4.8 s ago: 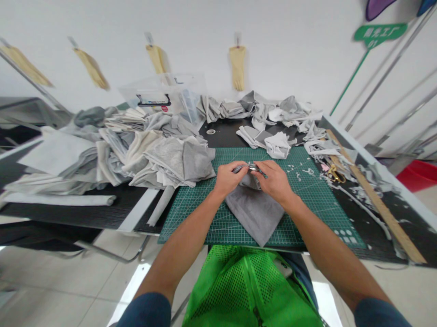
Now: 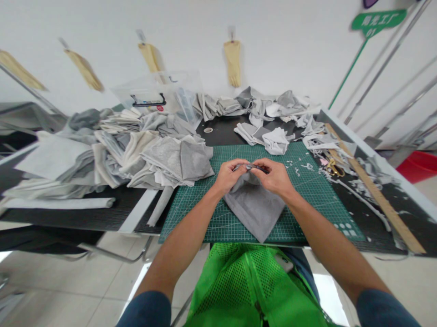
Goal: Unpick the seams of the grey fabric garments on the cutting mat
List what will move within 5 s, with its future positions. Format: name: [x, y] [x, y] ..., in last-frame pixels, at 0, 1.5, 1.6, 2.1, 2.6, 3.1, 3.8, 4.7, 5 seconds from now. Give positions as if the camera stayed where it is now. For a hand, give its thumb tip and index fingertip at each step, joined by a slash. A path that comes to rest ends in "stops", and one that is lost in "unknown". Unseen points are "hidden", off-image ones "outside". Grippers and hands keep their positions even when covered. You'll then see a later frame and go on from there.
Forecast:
left hand: [248, 167]/[249, 165] [244, 175]/[245, 160] [248, 172]/[249, 163] [250, 167]/[249, 166] [250, 168]/[251, 165] [249, 168]/[251, 166] stops
right hand: [252, 171]/[251, 168] [254, 169]/[256, 167] [253, 170]/[255, 167] [256, 164]/[255, 157] [253, 169]/[249, 159] [253, 169]/[248, 165] [252, 170]/[248, 169] [259, 164]/[254, 163] [255, 166]/[253, 162]

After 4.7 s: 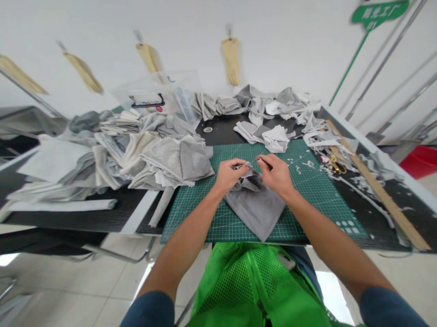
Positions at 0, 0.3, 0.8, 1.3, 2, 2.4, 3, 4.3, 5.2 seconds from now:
dark grey fabric piece: [255, 203] [256, 204] [256, 204] [256, 204] [257, 201] [255, 202] [255, 198] [250, 195] [249, 181]
small thread snips: [266, 163] [263, 164] [260, 168] [259, 168] [268, 165] [259, 184] [267, 171] [256, 173] [273, 158]
left hand: [249, 168]/[249, 166] [247, 168]/[249, 167] [248, 168]/[249, 166] [247, 169]/[249, 167] [246, 165]/[247, 165] [238, 159]/[236, 167] [236, 156]/[234, 162] [225, 162]/[224, 163] [226, 163]/[222, 158]
right hand: [259, 162]/[254, 161] [255, 165]/[253, 160] [252, 170]/[249, 164] [252, 171]/[249, 167] [258, 166]/[258, 163] [254, 193]/[253, 190] [261, 175]/[259, 176] [252, 177]/[255, 174] [265, 163]/[266, 154]

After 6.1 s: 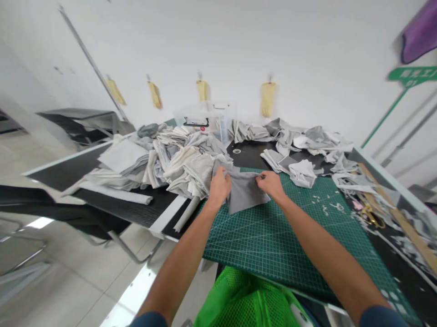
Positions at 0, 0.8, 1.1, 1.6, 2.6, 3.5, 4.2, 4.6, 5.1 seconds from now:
dark grey fabric piece: [244, 190] [215, 172] [207, 167] stops
light grey fabric piece: [277, 162] [277, 162] [277, 162] [277, 157] [273, 171] [278, 196] [278, 205] [275, 203] [274, 195]
small thread snips: [262, 178] [229, 167] [262, 177] [280, 170] [285, 178] hidden [285, 195] [294, 193] [295, 192]
left hand: [227, 176]/[227, 171] [208, 174]/[209, 171] [241, 175]/[242, 175] [278, 172]/[281, 168] [262, 170]/[264, 175] [265, 189]/[261, 187] [272, 186]/[265, 190] [269, 200]/[269, 195] [252, 186]/[249, 183]
right hand: [257, 178]/[258, 180] [229, 173]/[225, 171] [262, 180]/[259, 179] [278, 172]/[277, 172] [278, 179]/[278, 171] [285, 188]/[290, 198] [273, 195]/[274, 195] [284, 193]/[283, 195] [304, 193]/[304, 192]

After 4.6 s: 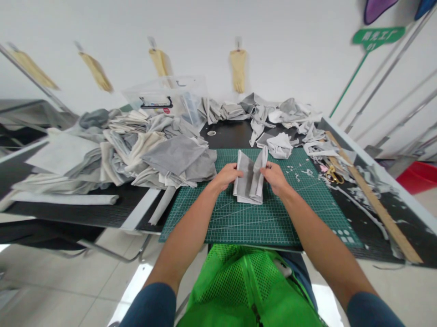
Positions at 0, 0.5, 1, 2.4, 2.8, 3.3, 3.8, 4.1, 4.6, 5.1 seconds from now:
light grey fabric piece: [251, 179] [251, 172] [251, 176] [246, 184] [252, 200] [251, 197] [247, 202] [247, 202] [249, 204] [246, 196]
small thread snips: [268, 167] [269, 166] [269, 165] [278, 174] [254, 171] [262, 168] [261, 170] [261, 170] [251, 175] [260, 172]
left hand: [245, 177]/[245, 172] [228, 167]/[225, 164] [235, 170]/[237, 167] [233, 157]/[232, 162] [248, 176]/[244, 173] [246, 169]/[242, 171] [250, 173]/[249, 174] [250, 172]/[251, 174] [250, 166]/[248, 170] [243, 159]/[242, 164]
right hand: [259, 169]/[259, 170] [278, 166]/[278, 165] [265, 166]/[265, 160] [268, 160]/[268, 159] [242, 173]/[242, 166] [249, 169]/[250, 169] [249, 169]/[251, 173] [251, 168]/[252, 173] [238, 181]/[241, 174] [249, 176]/[254, 177]

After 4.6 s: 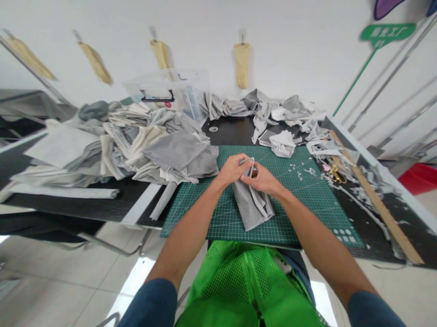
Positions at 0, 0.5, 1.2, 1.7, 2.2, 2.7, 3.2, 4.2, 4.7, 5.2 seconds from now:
light grey fabric piece: [252, 201] [249, 193] [251, 183] [253, 185] [254, 186] [253, 187] [246, 177] [254, 174] stops
small thread snips: [254, 172] [263, 169] [273, 163] [269, 166] [268, 167] [266, 167] [265, 170] hidden hidden hidden
left hand: [253, 163]/[251, 167] [246, 156]/[245, 160] [228, 164]/[230, 157] [255, 162]/[247, 170] [250, 166]/[253, 165] [257, 168]/[253, 166] [248, 155]/[242, 157] [226, 150]/[220, 151] [223, 147]/[220, 152] [225, 154]/[221, 156]
right hand: [241, 178]/[244, 170] [252, 174]/[257, 174] [261, 167]/[262, 165] [258, 162]/[261, 172] [253, 169]/[258, 170] [255, 162]/[254, 168] [248, 175]/[254, 175] [290, 154]/[293, 159] [285, 151]/[287, 155] [286, 158]/[288, 160]

